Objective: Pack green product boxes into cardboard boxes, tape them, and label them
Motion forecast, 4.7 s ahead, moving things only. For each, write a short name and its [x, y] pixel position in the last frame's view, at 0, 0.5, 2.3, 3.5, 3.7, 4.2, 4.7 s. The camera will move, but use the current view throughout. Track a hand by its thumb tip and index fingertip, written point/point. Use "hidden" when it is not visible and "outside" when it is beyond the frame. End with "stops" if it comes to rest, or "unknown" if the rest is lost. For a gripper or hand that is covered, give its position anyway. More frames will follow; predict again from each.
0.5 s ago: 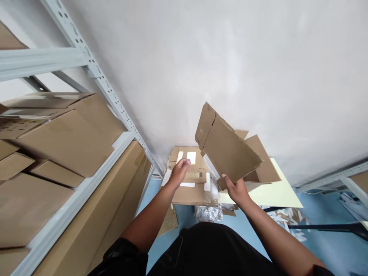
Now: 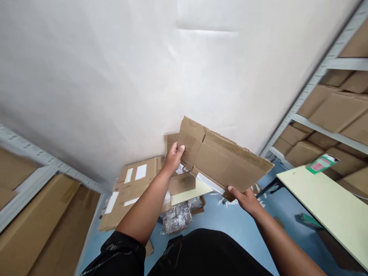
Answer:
small cardboard shipping box: [221, 159] [316, 170] [367, 191] outside outside outside outside
left hand: [183, 145]/[185, 142] [264, 153]/[264, 152] [336, 172]/[332, 174] [340, 184]/[348, 175] [340, 183]/[344, 180] [338, 181]/[341, 179] [346, 186]/[351, 187]
right hand: [229, 187]/[228, 183] [329, 201]/[334, 202] [360, 221]/outside outside outside outside outside

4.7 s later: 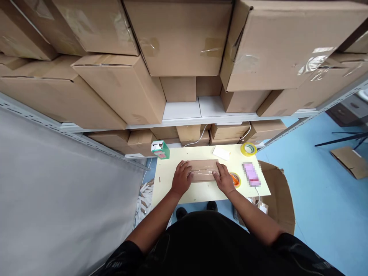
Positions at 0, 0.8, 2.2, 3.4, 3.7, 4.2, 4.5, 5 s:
orange and blue tape dispenser: [235, 180] [229, 176] [204, 170] [211, 164] [209, 163] [207, 163] [207, 163] [202, 166]
left hand: [192, 173]/[194, 168] [192, 173]/[194, 169] [193, 164]/[194, 166] [177, 155]/[180, 156] [184, 155]/[186, 156] [189, 162]/[186, 147] [195, 174]/[199, 152] [194, 183]/[190, 159]
right hand: [216, 171]/[217, 162] [227, 183]/[227, 181] [204, 170]/[211, 172] [211, 162]/[219, 165] [209, 160]/[218, 165] [207, 159]/[216, 164] [206, 159]/[215, 164] [201, 168]/[209, 168]

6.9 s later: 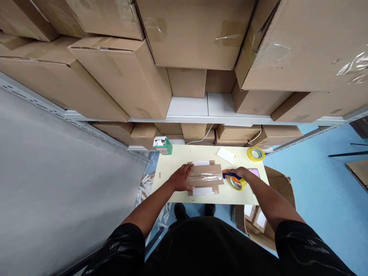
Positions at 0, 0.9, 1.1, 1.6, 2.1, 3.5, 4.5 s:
small cardboard shipping box: [206, 176] [204, 177] [203, 173] [200, 176] [200, 178] [200, 199] outside
left hand: [192, 188]/[194, 165] [190, 173]/[189, 170] [188, 177]/[187, 167] [185, 196]/[183, 180] [186, 171]/[188, 174] [187, 214]/[180, 210] outside
right hand: [228, 169]/[234, 174] [222, 173]/[220, 173] [221, 176]/[220, 173] [217, 194]/[216, 184] [215, 175]/[214, 173] [219, 190]/[218, 188] outside

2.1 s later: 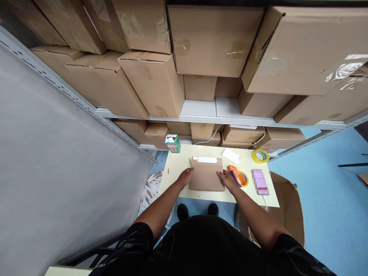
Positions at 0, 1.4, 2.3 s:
small cardboard shipping box: [206, 175] [205, 191] outside
left hand: [194, 168]/[194, 171] [194, 206]/[186, 203] outside
right hand: [220, 173]/[219, 172] [224, 187]/[223, 185] outside

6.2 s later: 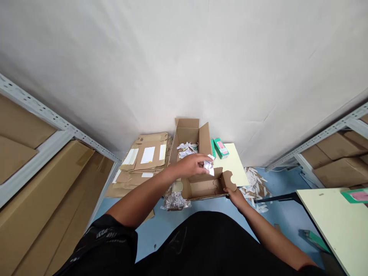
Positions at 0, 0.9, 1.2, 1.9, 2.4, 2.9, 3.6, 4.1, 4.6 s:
small cardboard shipping box: hidden [298, 203] [352, 220] outside outside outside stops
green product box: [355, 196] [355, 196] [355, 196] [355, 196] [355, 196] [353, 187] outside [353, 219] [335, 219]
crumpled white paper: [209, 164] [256, 196] [292, 209] [356, 226] [358, 217] outside outside hidden hidden
left hand: [208, 172]/[212, 161] [240, 178]/[238, 163] [269, 186]/[263, 178] [329, 193]/[327, 193] [341, 186]/[333, 192] outside outside [363, 200]/[352, 198] [340, 203]/[334, 197]

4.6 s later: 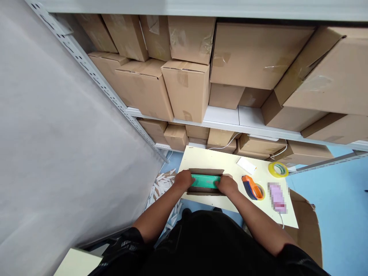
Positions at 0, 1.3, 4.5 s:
small cardboard shipping box: [205, 187] [212, 186] outside
green product box: [205, 182] [204, 187] outside
left hand: [194, 179]/[190, 177] [192, 190]/[190, 188] unknown
right hand: [215, 181]/[217, 180] [224, 187]/[224, 182] outside

